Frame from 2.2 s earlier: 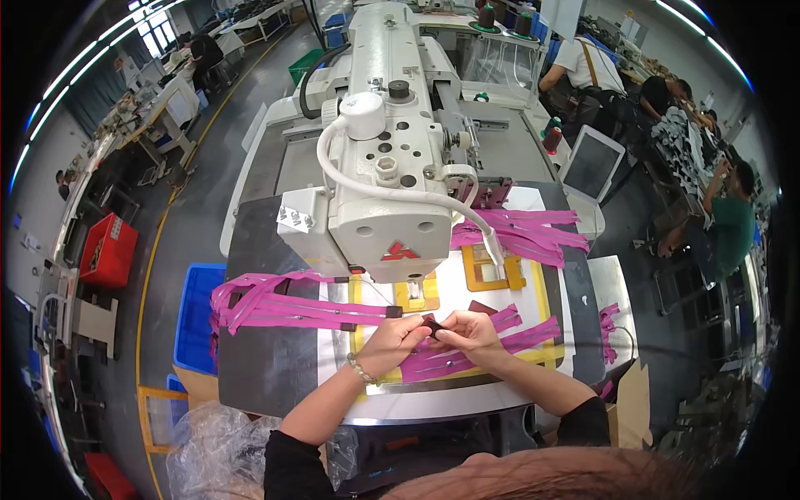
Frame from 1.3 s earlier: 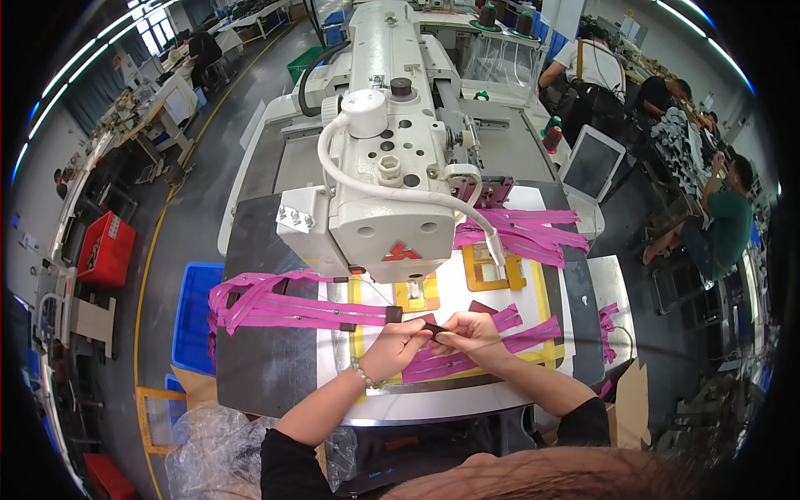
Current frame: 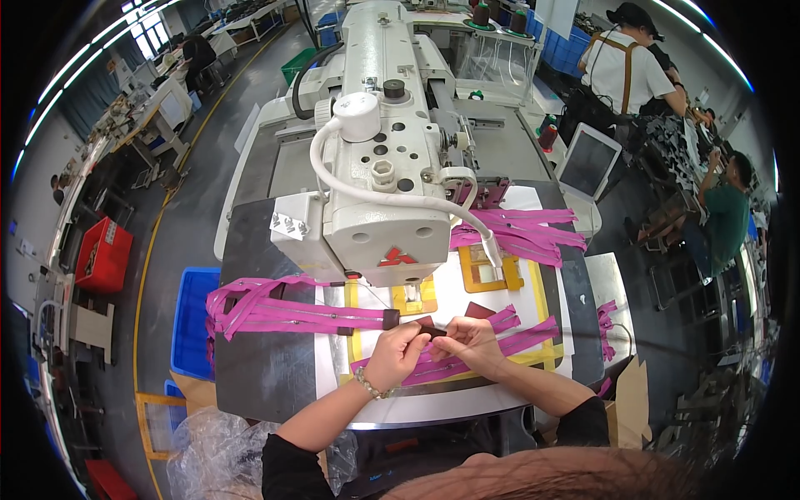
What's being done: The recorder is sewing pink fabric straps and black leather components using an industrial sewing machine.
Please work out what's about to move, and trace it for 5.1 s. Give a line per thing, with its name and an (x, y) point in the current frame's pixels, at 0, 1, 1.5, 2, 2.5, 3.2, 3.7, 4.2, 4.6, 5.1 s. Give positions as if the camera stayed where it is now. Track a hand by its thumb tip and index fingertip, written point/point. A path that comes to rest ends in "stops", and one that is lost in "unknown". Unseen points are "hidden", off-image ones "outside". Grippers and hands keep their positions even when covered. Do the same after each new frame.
dark leather tab: (432, 331) (435, 353) (436, 334) (437, 337) (437, 336) (422, 291) (417, 290) (414, 290) stops
pink zipper strap with leather end: (320, 310) (320, 310) (320, 310) (320, 310) (320, 310) (292, 289) (292, 307) stops
left hand: (426, 337)/(419, 341) (427, 356)/(420, 354) (433, 346)/(416, 349) (432, 339)/(425, 344) (430, 339)/(427, 346) (367, 306)/(353, 294) (414, 326)/(416, 306) (414, 327)/(415, 309) (398, 316)/(403, 295) (396, 320)/(403, 300)
right hand: (437, 341)/(444, 345) (441, 358)/(448, 352) (438, 347)/(449, 354) (436, 347)/(448, 355) (434, 349)/(447, 356) (424, 286)/(433, 303) (414, 286)/(425, 298) (415, 290)/(428, 296) (437, 292)/(438, 287) (451, 303)/(428, 297)

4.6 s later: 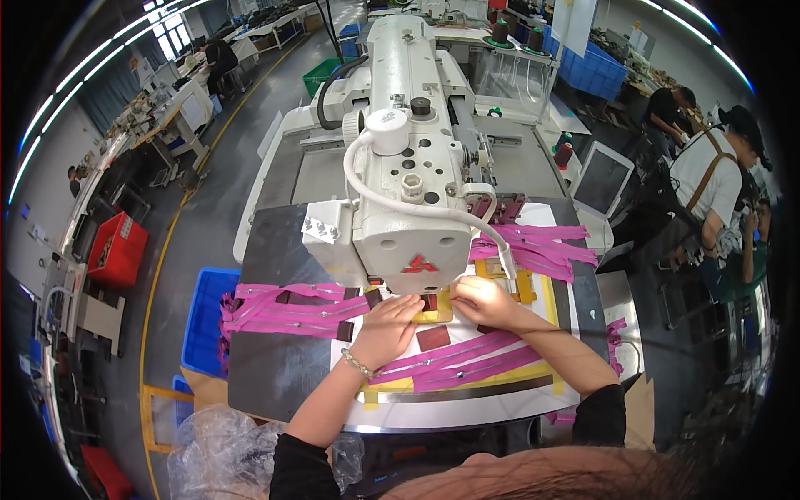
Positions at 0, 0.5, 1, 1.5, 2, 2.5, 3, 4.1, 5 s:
pink zipper strap: hidden hidden hidden hidden hidden (532, 246) (505, 293) (495, 296) (505, 290)
right hand: (453, 303)/(454, 298) (466, 314)/(444, 307) (458, 319)/(440, 310) (471, 296)/(468, 294) (496, 254)/(497, 246) (510, 243)/(512, 239) (501, 283)/(498, 276) (479, 292)/(478, 286) (476, 314)/(463, 306)

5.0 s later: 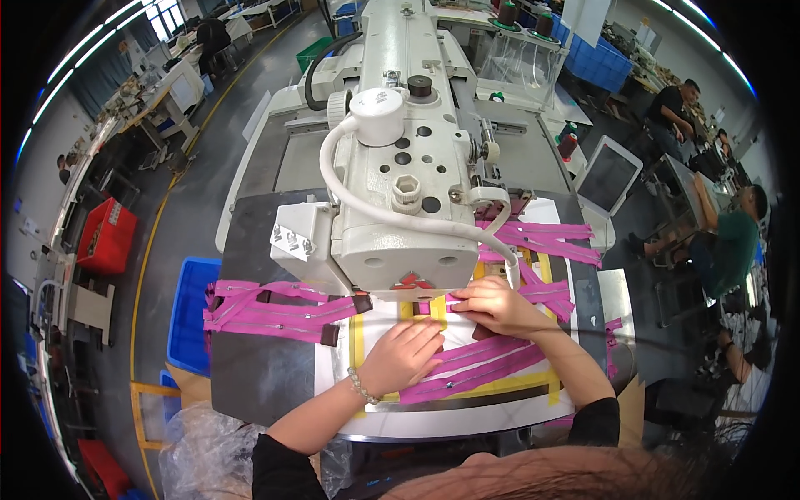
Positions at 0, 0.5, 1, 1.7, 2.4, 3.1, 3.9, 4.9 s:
pink zipper strap: (502, 294) (510, 297) (541, 293) (545, 290) stops
left hand: (441, 361)/(440, 339) (438, 373)/(443, 340) stops
right hand: (470, 317)/(457, 308) (476, 320)/(458, 309) (472, 324)/(458, 317) (474, 325)/(459, 311) (472, 327)/(455, 316) (467, 328)/(453, 315) (448, 318)/(430, 316) (478, 327)/(464, 312)

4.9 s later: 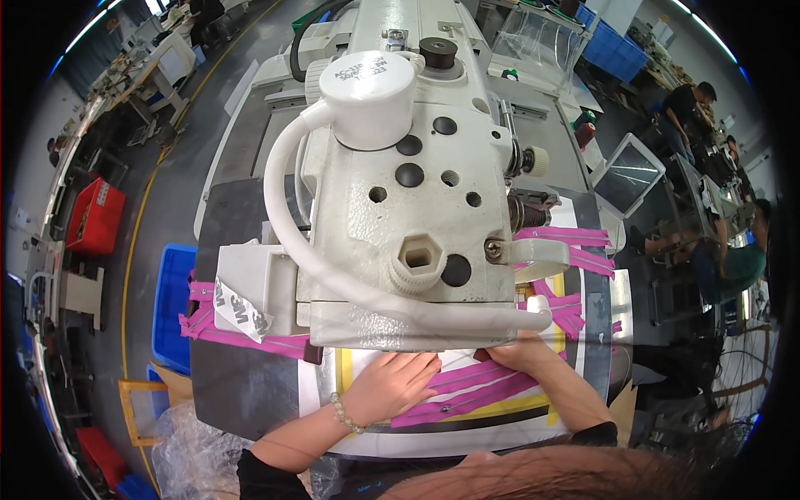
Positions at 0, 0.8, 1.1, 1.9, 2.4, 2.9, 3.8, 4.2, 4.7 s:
pink zipper strap: (560, 305) (558, 303) (561, 304) (561, 305) (555, 303) (552, 307) (512, 310) stops
left hand: (432, 392)/(436, 362) (431, 396)/(434, 366) (433, 391)/(435, 363) (431, 395)/(436, 367) (435, 394)/(438, 361) (421, 371)/(418, 355) (402, 344)/(410, 323) (402, 341)/(410, 322) (401, 340)/(418, 322)
right hand: (479, 340)/(466, 325) (477, 340)/(461, 322) (479, 338)/(463, 322) (482, 338)/(467, 322) (469, 345)/(445, 332) (462, 351)/(444, 336) (457, 343)/(439, 332) stops

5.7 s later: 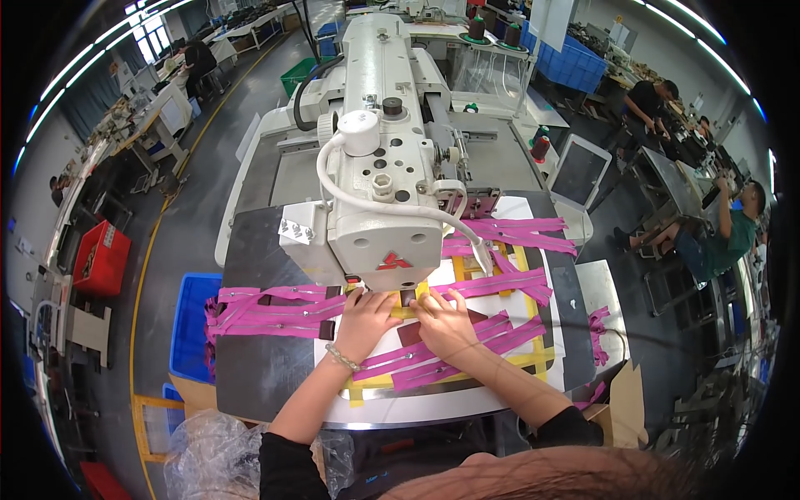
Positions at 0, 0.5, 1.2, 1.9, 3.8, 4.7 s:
left hand: (399, 322)/(396, 298) (399, 325)/(402, 300) (396, 324)/(399, 300) (397, 321)/(400, 299) (390, 322)/(378, 282) (407, 325)/(385, 300)
right hand: (425, 323)/(416, 303) (428, 325)/(416, 304) (424, 326)/(415, 304) (422, 321)/(415, 304) (432, 326)/(427, 314) (435, 262)/(443, 235)

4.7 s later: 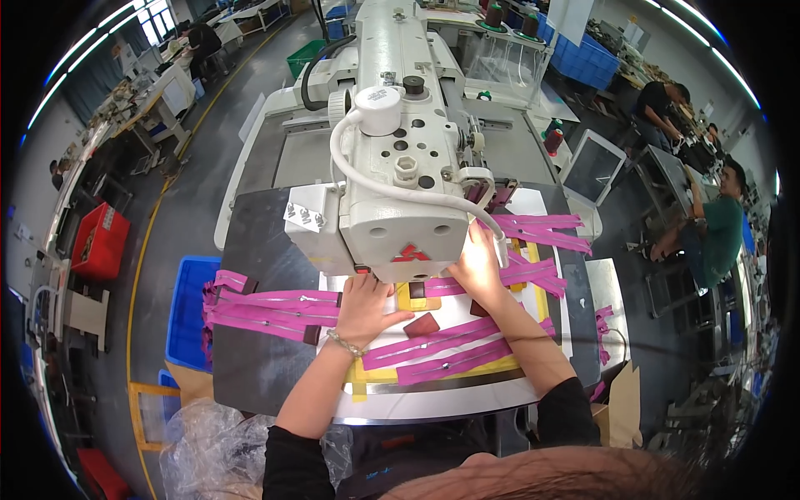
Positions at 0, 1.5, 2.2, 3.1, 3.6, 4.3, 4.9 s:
dark leather tab: (416, 289) (417, 291) (438, 312) (450, 308) (464, 264) (428, 317) (417, 306)
pink zipper strap: (502, 278) (492, 288) (514, 303) (518, 289) (530, 289) (477, 326) (447, 340)
small dark thread snips: hidden hidden hidden hidden (409, 302) (398, 310) (392, 330)
left hand: (413, 317)/(390, 291) (413, 315)/(390, 300) (412, 314)/(402, 301) (421, 310)/(430, 293) (417, 301)/(411, 292) (406, 303)/(415, 281) (408, 307)/(414, 283)
right hand: (444, 252)/(453, 224) (437, 293)/(436, 281) (445, 312)/(435, 306) (465, 300)/(448, 293) (474, 275)/(462, 267) (436, 343)/(420, 344) (426, 330)/(430, 309)

